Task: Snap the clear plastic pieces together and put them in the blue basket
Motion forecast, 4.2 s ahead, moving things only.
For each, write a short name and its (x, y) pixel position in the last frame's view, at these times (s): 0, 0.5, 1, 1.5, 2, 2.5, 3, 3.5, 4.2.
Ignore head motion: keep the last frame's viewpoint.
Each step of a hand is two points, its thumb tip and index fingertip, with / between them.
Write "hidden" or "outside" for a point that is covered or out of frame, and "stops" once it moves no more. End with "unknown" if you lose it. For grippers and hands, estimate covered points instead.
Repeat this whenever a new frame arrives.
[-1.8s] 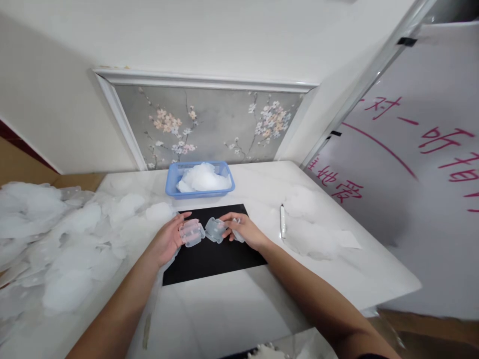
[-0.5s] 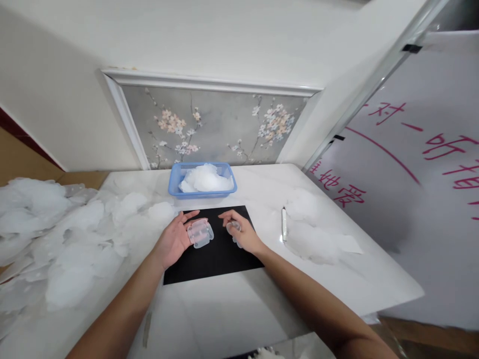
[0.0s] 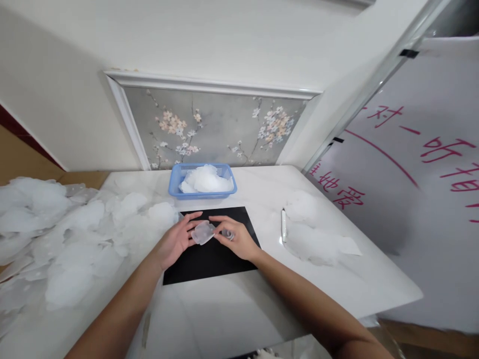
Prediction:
stack of clear plastic pieces: (228, 234) (237, 242) (229, 241) (230, 238) (234, 237) (234, 235) (236, 236) (230, 235) (235, 240)
clear plastic piece: (203, 232) (216, 233) hidden hidden hidden hidden hidden hidden hidden
clear plastic piece: hidden hidden (200, 236) (213, 232) (215, 231) (216, 228) (220, 222) hidden hidden
small bunch of clear plastic pieces: hidden hidden (207, 258) (207, 258) (207, 258) (207, 258) (210, 259) (199, 235) (192, 232)
left hand: (191, 216)/(201, 213) (179, 251)/(177, 248) (204, 228)/(202, 221) (199, 235)/(202, 229) (210, 232)/(207, 224) (188, 198)/(190, 207) (205, 254)/(210, 236) (202, 230)/(199, 217) (187, 218)/(196, 211)
right hand: (216, 234)/(214, 235) (221, 225)/(219, 225) (218, 235)/(218, 226) (223, 227)/(220, 221) (230, 227)/(223, 230) (225, 227)/(223, 227) (225, 220)/(224, 220) (222, 226)/(228, 226) (224, 221)/(222, 220)

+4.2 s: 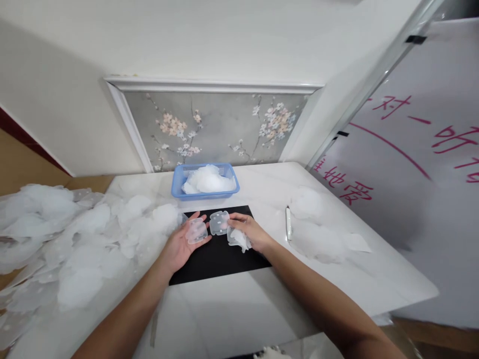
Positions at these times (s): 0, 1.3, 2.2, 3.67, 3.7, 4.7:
small bunch of clear plastic pieces: (196, 232) (216, 230) hidden hidden hidden hidden
clump of clear plastic pieces: hidden (174, 219) (170, 230) (204, 224) stops
clear plastic piece: hidden hidden hidden (213, 253) (213, 252) (210, 240)
left hand: (191, 219)/(199, 212) (182, 227)/(177, 209) (173, 223)/(170, 214) (216, 242)/(211, 240) (215, 240)/(211, 239) (204, 250)/(213, 223)
right hand: (227, 221)/(225, 220) (225, 221)/(235, 236) (180, 175)/(186, 177) (241, 208)/(235, 213) (240, 209)/(235, 215) (247, 240)/(234, 220)

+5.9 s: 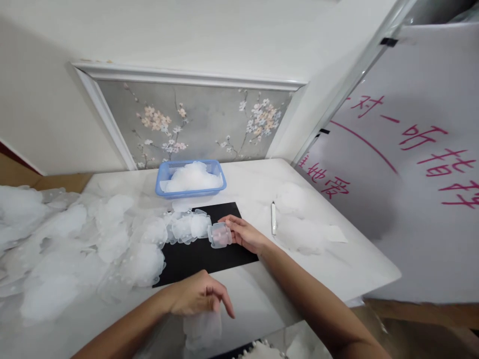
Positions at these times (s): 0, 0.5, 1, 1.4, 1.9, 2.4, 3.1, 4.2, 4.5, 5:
stack of clear plastic pieces: (219, 235) (227, 256) (233, 260) (243, 247) (241, 246) (234, 238) (215, 226) (244, 239) (244, 239) (234, 246)
clear plastic piece: hidden (203, 258) (204, 251) (214, 234) (211, 240) hidden hidden hidden hidden hidden
left hand: (226, 313)/(231, 313) (203, 236)/(201, 248) (215, 263)/(211, 238) (218, 311)/(216, 314) (202, 259)/(209, 229) (197, 255)/(211, 232) (179, 230)/(185, 224) (181, 222)/(193, 222) (180, 222)/(193, 222) (182, 221)/(197, 222)
right hand: (225, 220)/(221, 223) (209, 247)/(210, 246) (210, 245)/(213, 245) (223, 226)/(227, 230) (224, 221)/(222, 231) (226, 220)/(226, 223) (208, 231)/(201, 225) (224, 228)/(219, 228) (224, 228)/(221, 230) (213, 235)/(214, 229)

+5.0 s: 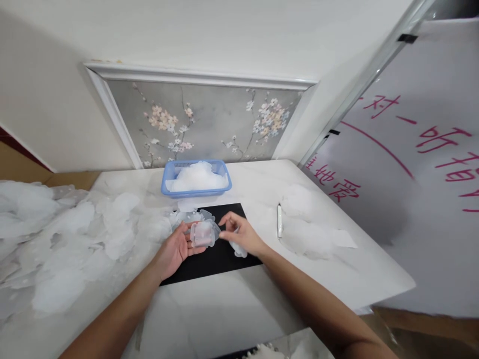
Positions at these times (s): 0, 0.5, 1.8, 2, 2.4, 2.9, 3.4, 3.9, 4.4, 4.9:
stack of clear plastic pieces: (239, 246) (239, 231) (237, 238) (242, 239) (242, 237) (232, 252) (235, 247) (234, 258) (242, 249) (247, 248)
clear plastic piece: hidden hidden (202, 239) (196, 238) (199, 236) (202, 238) (205, 234) (200, 234) (221, 233) (216, 236)
left hand: (187, 220)/(202, 222) (188, 231)/(192, 223) (197, 239)/(198, 237) (195, 236)/(193, 226) (195, 234)/(193, 218) (197, 242)/(196, 218) (193, 232)/(192, 225) (193, 234)/(187, 214) (197, 241)/(202, 231) (199, 241)/(196, 243)
right hand: (218, 235)/(219, 229) (231, 214)/(233, 224) (223, 219)/(224, 222) (228, 221)/(227, 219) (232, 217)/(232, 220) (210, 233)/(211, 227) (219, 231)/(218, 228) (212, 242)/(214, 227) (220, 226)/(219, 225) (226, 231)/(216, 224)

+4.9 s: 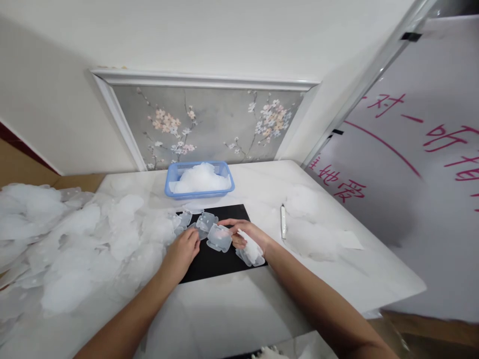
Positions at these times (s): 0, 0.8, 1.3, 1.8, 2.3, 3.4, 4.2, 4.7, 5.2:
stack of clear plastic pieces: (251, 249) (248, 244) (247, 246) (246, 254) (247, 254) (237, 263) (254, 249) (234, 216) hidden
clear plastic piece: hidden (199, 236) (202, 228) (215, 238) (218, 238) hidden hidden hidden hidden
clear plastic piece: (207, 222) (207, 222) (207, 222) (207, 222) (202, 229) (204, 235) (230, 230) hidden hidden
left hand: (202, 242)/(200, 244) (190, 226)/(191, 227) (202, 238)/(196, 230) (201, 239)/(208, 228) (199, 238)/(202, 240) (198, 231)/(194, 229) (202, 220)/(202, 226) (196, 237)/(195, 240) (197, 242)/(195, 228)
right hand: (230, 232)/(219, 225) (234, 225)/(234, 224) (230, 214)/(224, 224) (222, 235)/(220, 227) (227, 234)/(223, 233) (218, 245)/(208, 225) (230, 219)/(238, 230) (216, 196)/(227, 203) (185, 172)/(187, 174)

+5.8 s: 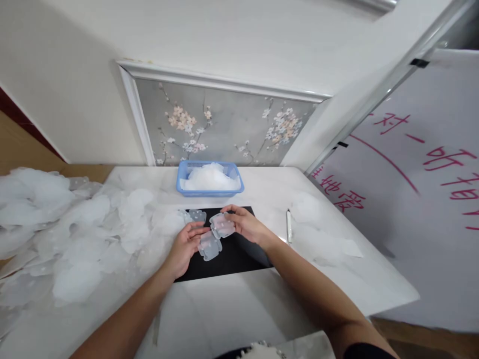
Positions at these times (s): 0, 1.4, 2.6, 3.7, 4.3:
stack of clear plastic pieces: (222, 224) (231, 239) (248, 240) (245, 242) (245, 243)
small bunch of clear plastic pieces: hidden hidden hidden (193, 229) (200, 253)
left hand: (206, 236)/(204, 224) (202, 242)/(202, 221) (214, 218)/(213, 218) (201, 224)/(199, 224) (220, 232)/(216, 228)
right hand: (223, 216)/(224, 212) (223, 247)/(215, 231) (233, 217)/(231, 217) (232, 220)/(230, 218) (228, 222)/(232, 225)

